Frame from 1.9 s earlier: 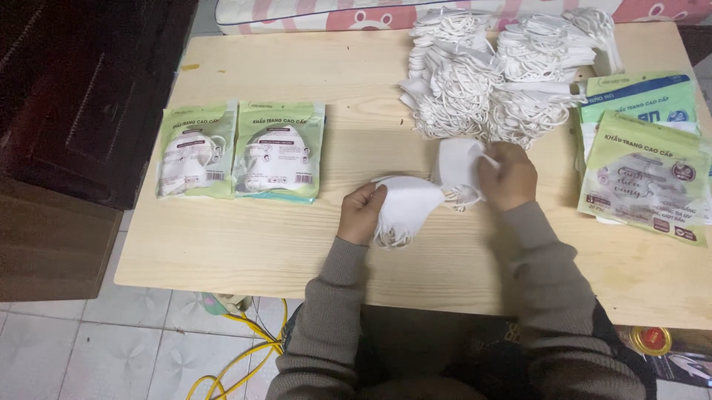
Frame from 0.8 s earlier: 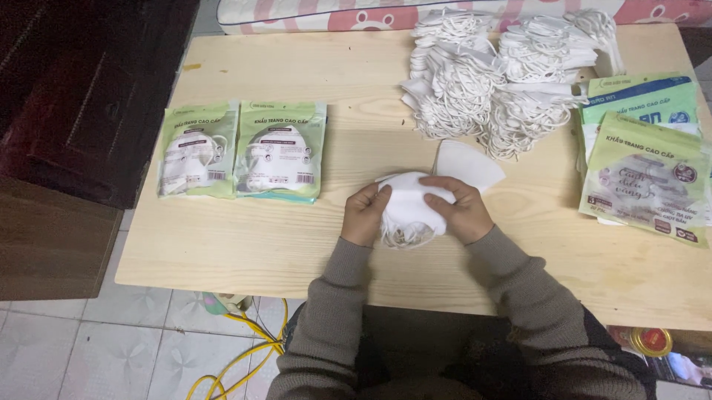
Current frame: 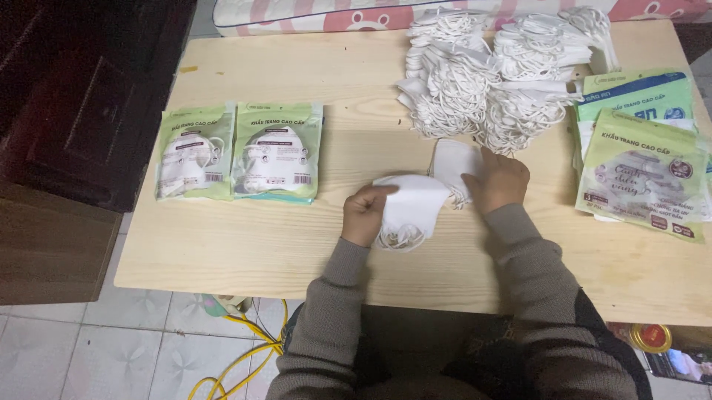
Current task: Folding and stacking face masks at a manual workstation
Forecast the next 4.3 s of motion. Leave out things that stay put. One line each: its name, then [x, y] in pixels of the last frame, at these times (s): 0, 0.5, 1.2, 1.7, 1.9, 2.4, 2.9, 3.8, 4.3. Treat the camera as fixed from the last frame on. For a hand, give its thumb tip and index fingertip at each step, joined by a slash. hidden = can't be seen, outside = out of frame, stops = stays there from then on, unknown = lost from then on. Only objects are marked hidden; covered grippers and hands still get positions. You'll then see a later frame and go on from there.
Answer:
white face mask: hidden hidden [454, 165] [454, 165] [454, 165] [456, 165] [465, 152] hidden hidden
right hand: [468, 174]/[484, 150] [500, 145]/[505, 141] [477, 161]/[478, 158] [471, 170]/[486, 152] [473, 170]/[483, 157] [482, 165]/[482, 160] [509, 139]/[515, 136] [447, 179]/[449, 170] [468, 175]/[484, 149]

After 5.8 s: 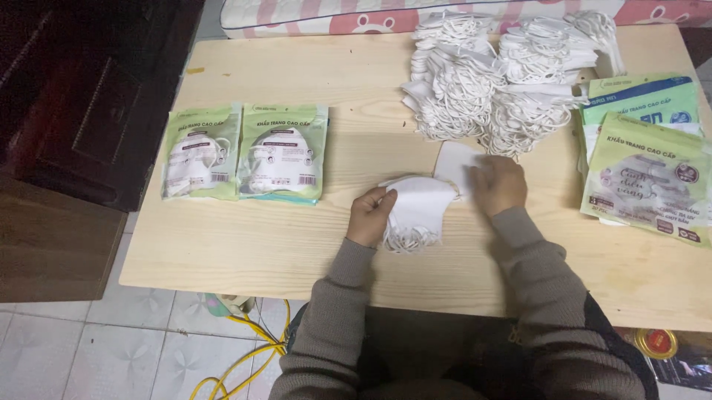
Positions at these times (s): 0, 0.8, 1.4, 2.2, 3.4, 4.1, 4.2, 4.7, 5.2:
stack of white face masks: [417, 209] [417, 213] [416, 212] [412, 203] [386, 196] [385, 195] [384, 195] [383, 192] [374, 188]
bundle of white face masks: [449, 96] [449, 96] [449, 96] [459, 103] [455, 123] [454, 117] [453, 117] [451, 118] [467, 137]
white face mask: [456, 164] [480, 151] hidden hidden hidden hidden hidden hidden hidden
left hand: [389, 190]/[393, 190] [390, 194]/[390, 171] [392, 191]/[394, 192] [384, 186]/[386, 183] [355, 185]/[355, 180] [354, 182]/[355, 177] [354, 183]/[355, 178] [352, 183]/[351, 176] [341, 184]/[342, 177]
right hand: [471, 166]/[480, 158] [496, 150]/[500, 148] [429, 192]/[436, 178] [449, 143]/[439, 136] [424, 183]/[447, 132] [420, 155]/[448, 113] [419, 150]/[451, 115] [476, 129]/[481, 120] [496, 133]/[504, 124]

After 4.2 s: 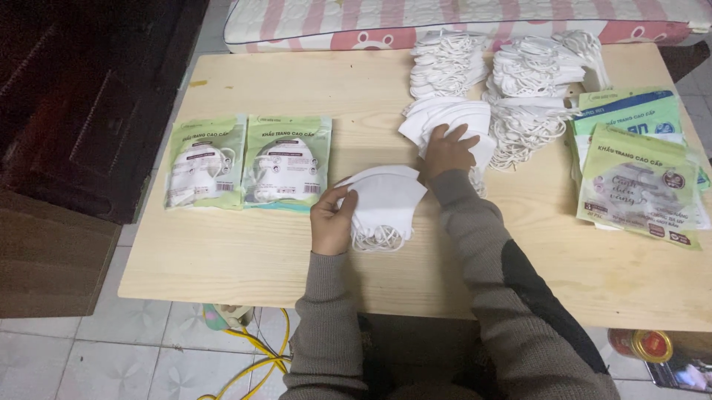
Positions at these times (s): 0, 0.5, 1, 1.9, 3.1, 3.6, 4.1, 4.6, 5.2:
stack of white face masks: [383, 203] [379, 205] [383, 198] [421, 204] [497, 213] [480, 211] [478, 206] [468, 205] [487, 196]
bundle of white face masks: [447, 129] [446, 130] [461, 148] [446, 135] stops
left hand: [354, 193]/[354, 187] [351, 192]/[351, 185] [341, 193]/[342, 186] [361, 195]/[361, 188] [407, 193]/[412, 187] [402, 190]/[406, 182] [404, 193]/[409, 184] [323, 182]/[328, 172] [332, 181]/[333, 172]
right hand: [415, 160]/[445, 127] [469, 141]/[474, 132] [488, 145]/[495, 136] [446, 216]/[443, 191] [450, 192]/[444, 191] [445, 196]/[442, 193] [442, 197]/[439, 191] [428, 211]/[434, 181] [465, 194]/[468, 175]

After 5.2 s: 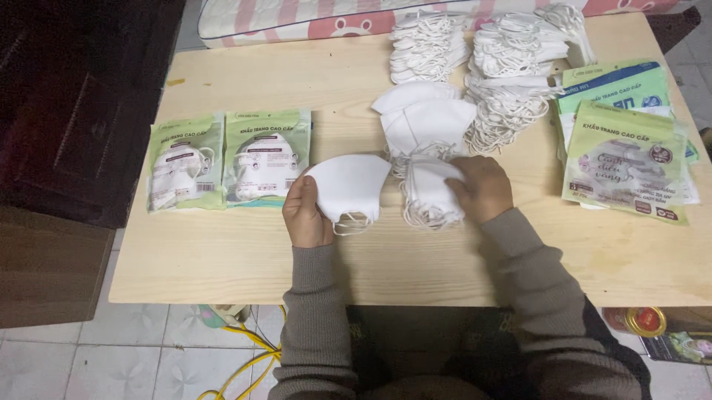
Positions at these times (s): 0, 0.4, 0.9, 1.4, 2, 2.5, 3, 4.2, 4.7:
stack of white face masks: [432, 192] [450, 179] stops
small stack of white face masks: [348, 188] [377, 198] [378, 201] [395, 212] [383, 202] [386, 203] [401, 219] [378, 202] [398, 216]
white face mask: hidden [434, 179] [424, 209] [404, 215] hidden hidden hidden hidden hidden
white face mask: hidden hidden hidden hidden hidden hidden hidden [445, 169] [406, 217]
left hand: [309, 177]/[310, 167] [347, 186]/[349, 173] [359, 192]/[349, 167] [370, 196]/[361, 168] [353, 189]/[352, 168] [366, 198]/[375, 191] [390, 205]/[388, 195] [348, 187]/[353, 186] [371, 193]/[378, 195]
right hand: [448, 181]/[451, 161] [448, 175]/[448, 155] [430, 187]/[434, 177] [404, 191]/[408, 184] [445, 181]/[453, 156] [456, 169]/[460, 160] [412, 202]/[415, 191] [476, 152]/[482, 149] [418, 194]/[418, 186]

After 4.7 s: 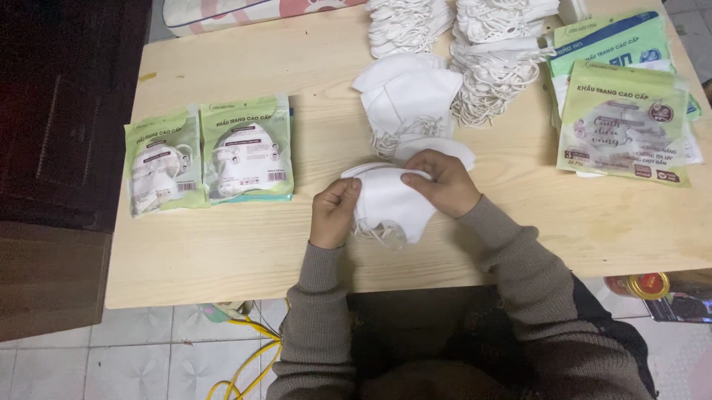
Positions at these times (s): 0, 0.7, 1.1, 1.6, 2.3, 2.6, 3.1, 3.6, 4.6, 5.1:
small stack of white face masks: [386, 201] [380, 193] [368, 190] [378, 191] [377, 187] [377, 192] [374, 190] [360, 182] [367, 184] [365, 178]
left hand: [356, 179]/[364, 181] [346, 181]/[348, 176] [335, 181]/[337, 177] [349, 177]/[350, 190] [340, 180]/[339, 179] [350, 185]/[353, 179] [349, 178]/[357, 172] [325, 183]/[328, 179] [345, 178]/[346, 167] [340, 180]/[343, 166]
right hand: [406, 176]/[405, 168] [435, 160]/[443, 136] [426, 162]/[432, 144] [431, 160]/[435, 144] [410, 182]/[411, 168] [395, 186]/[398, 176] [391, 186]/[393, 178] [414, 158]/[414, 142] [439, 145]/[440, 133] [448, 132]/[450, 119]

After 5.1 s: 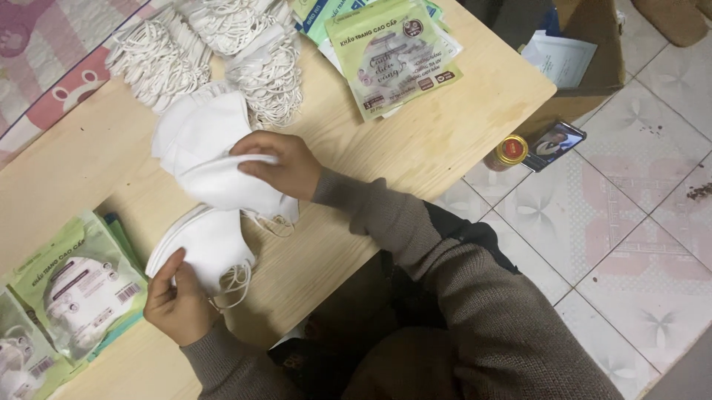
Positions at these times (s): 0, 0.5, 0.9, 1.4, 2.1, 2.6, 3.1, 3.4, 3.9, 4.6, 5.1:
small stack of white face masks: [208, 247] [237, 247] [248, 245] [249, 248] [250, 257] [247, 245] [243, 238] [237, 242] [202, 254] stops
white face mask: [231, 184] [230, 234] hidden hidden hidden hidden hidden hidden hidden hidden hidden
left hand: [181, 267]/[175, 253] [191, 254]/[203, 240] [195, 255]/[215, 245] [196, 254]/[215, 241] [202, 256]/[216, 251] [194, 255]/[210, 249] [192, 256]/[206, 249] [174, 258]/[199, 245] [169, 267]/[166, 263] [186, 268]/[178, 257] [185, 266]/[177, 256]
right hand: [239, 166]/[234, 153] [229, 217]/[216, 200] [241, 218]/[229, 201] [242, 219]/[231, 205] [257, 245]/[245, 228] [264, 210]/[257, 199] [263, 188]/[256, 189] [258, 198]/[256, 195] [279, 188]/[267, 154] [276, 162]/[278, 157] [268, 159]/[265, 152]

